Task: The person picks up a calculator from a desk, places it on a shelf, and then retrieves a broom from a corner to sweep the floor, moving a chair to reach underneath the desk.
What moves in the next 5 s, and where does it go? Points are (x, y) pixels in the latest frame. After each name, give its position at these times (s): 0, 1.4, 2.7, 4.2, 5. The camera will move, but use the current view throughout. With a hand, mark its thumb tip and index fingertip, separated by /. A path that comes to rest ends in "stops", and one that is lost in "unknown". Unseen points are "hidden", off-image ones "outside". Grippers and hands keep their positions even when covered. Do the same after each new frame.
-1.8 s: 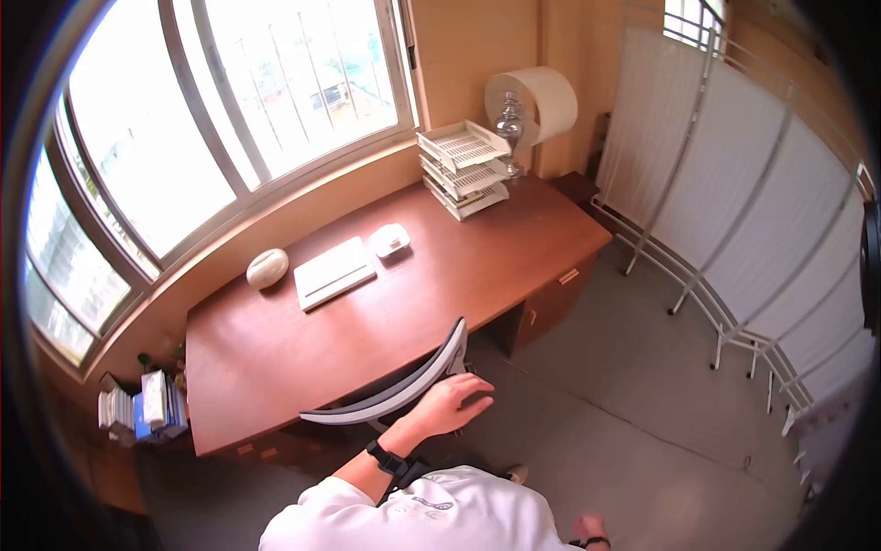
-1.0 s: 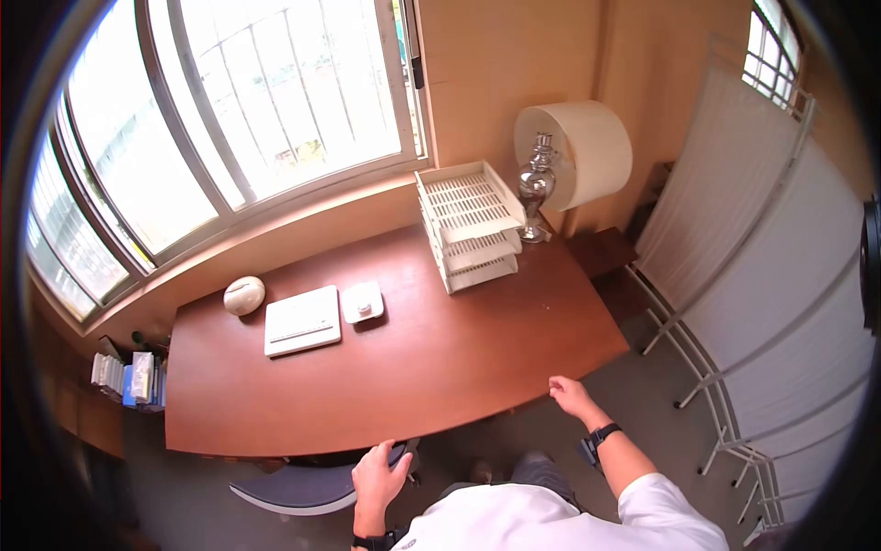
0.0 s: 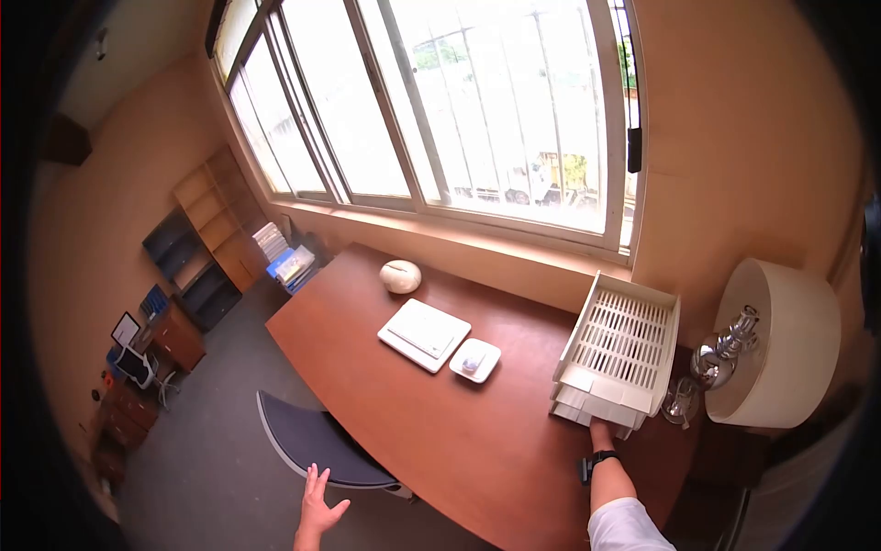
beige desktop calculator: hidden (456, 543) (200, 412) (269, 299) (302, 277)
left hand: (350, 506)/(326, 472) (283, 520)/(285, 504) (182, 419)/(194, 420) (221, 309)/(224, 312) (237, 278)/(238, 282)
right hand: (600, 399)/(615, 393) outside (205, 394)/(208, 403) (271, 298)/(272, 300) (302, 276)/(304, 277)

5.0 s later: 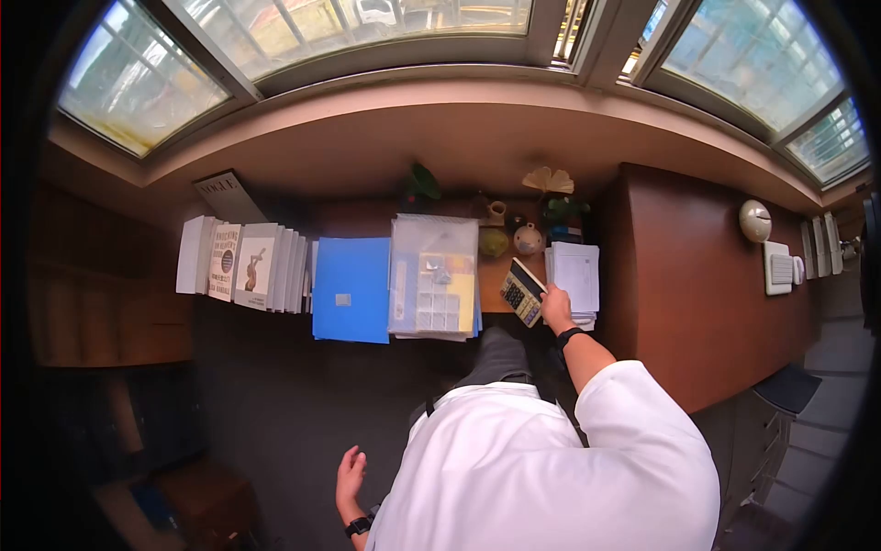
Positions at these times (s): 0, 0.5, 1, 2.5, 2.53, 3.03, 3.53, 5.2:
left hand: (364, 456)/(359, 448) (372, 444)/(367, 441) (357, 428)/(350, 427) (390, 457)/(385, 444) (389, 464)/(384, 451) (364, 532)/(360, 523) unknown
right hand: (545, 292)/(548, 290) (530, 267)/(529, 264) (530, 270)/(536, 264) (539, 495)/(536, 492) (540, 496)/(537, 493) (517, 527)/(515, 527) unknown

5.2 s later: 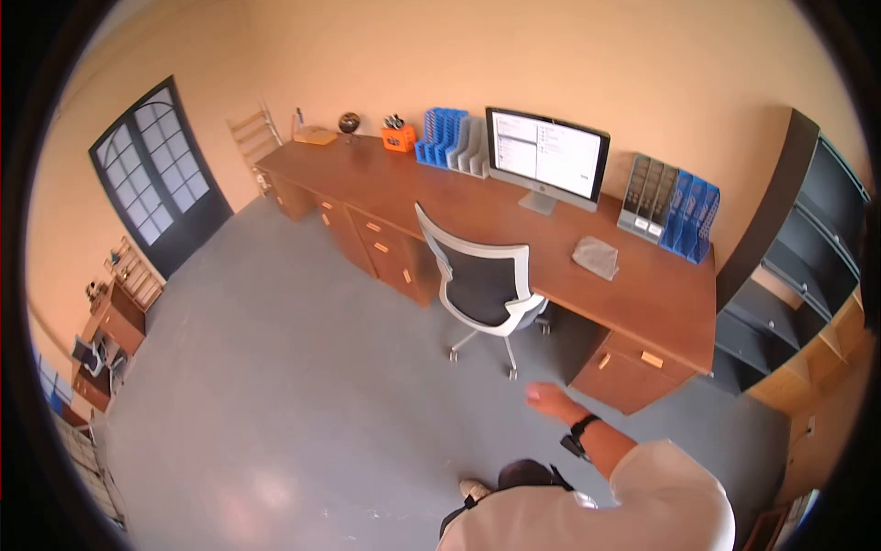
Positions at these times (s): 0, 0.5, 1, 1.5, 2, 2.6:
black mesh office chair with white frame: (482, 285) (472, 283) (468, 292) (437, 328) (417, 361) (464, 305)
left hand: (407, 548)/(410, 548) (329, 425)/(332, 426) (359, 287)/(361, 283) (367, 275)/(375, 266) (331, 323)/(348, 316) (419, 292)/(428, 280)
right hand: (527, 402)/(528, 392) (464, 259)/(474, 241) (453, 271)/(463, 265) (393, 297)/(399, 309) (372, 334)/(375, 339) (446, 274)/(453, 287)

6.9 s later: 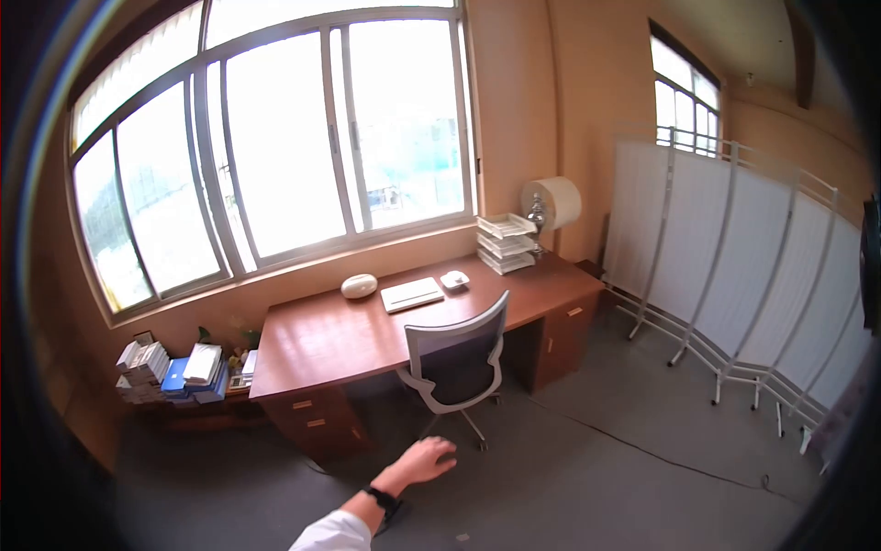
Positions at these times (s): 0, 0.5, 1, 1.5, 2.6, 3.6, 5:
gray mesh office chair with white frame: (456, 361) (466, 329) (462, 329) (484, 355) (486, 397) (461, 352) (416, 380)

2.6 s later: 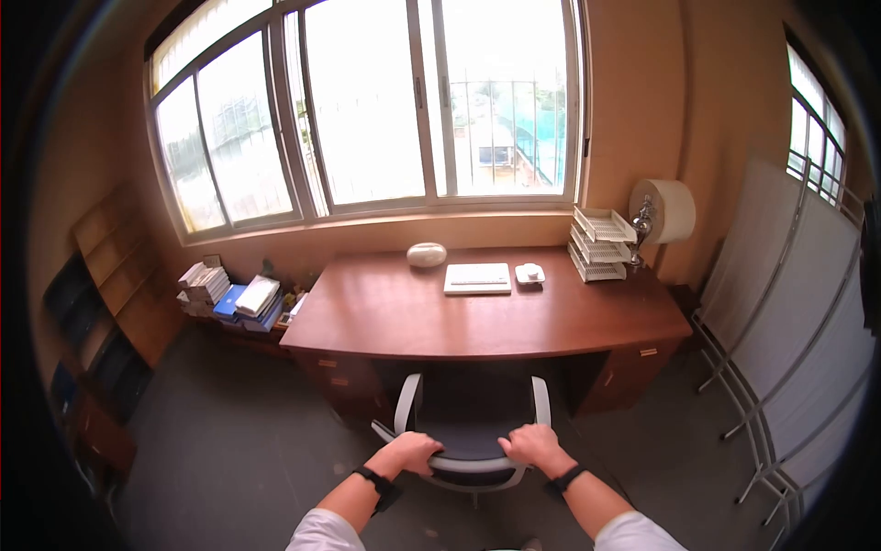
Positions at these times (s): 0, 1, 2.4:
gray mesh office chair with white frame: (472, 452) (483, 379) (423, 392)
left hand: (430, 469)/(442, 451) (448, 376)/(457, 369) outside
right hand: (504, 442)/(520, 445) (501, 354)/(511, 361) (342, 475)/(347, 475)

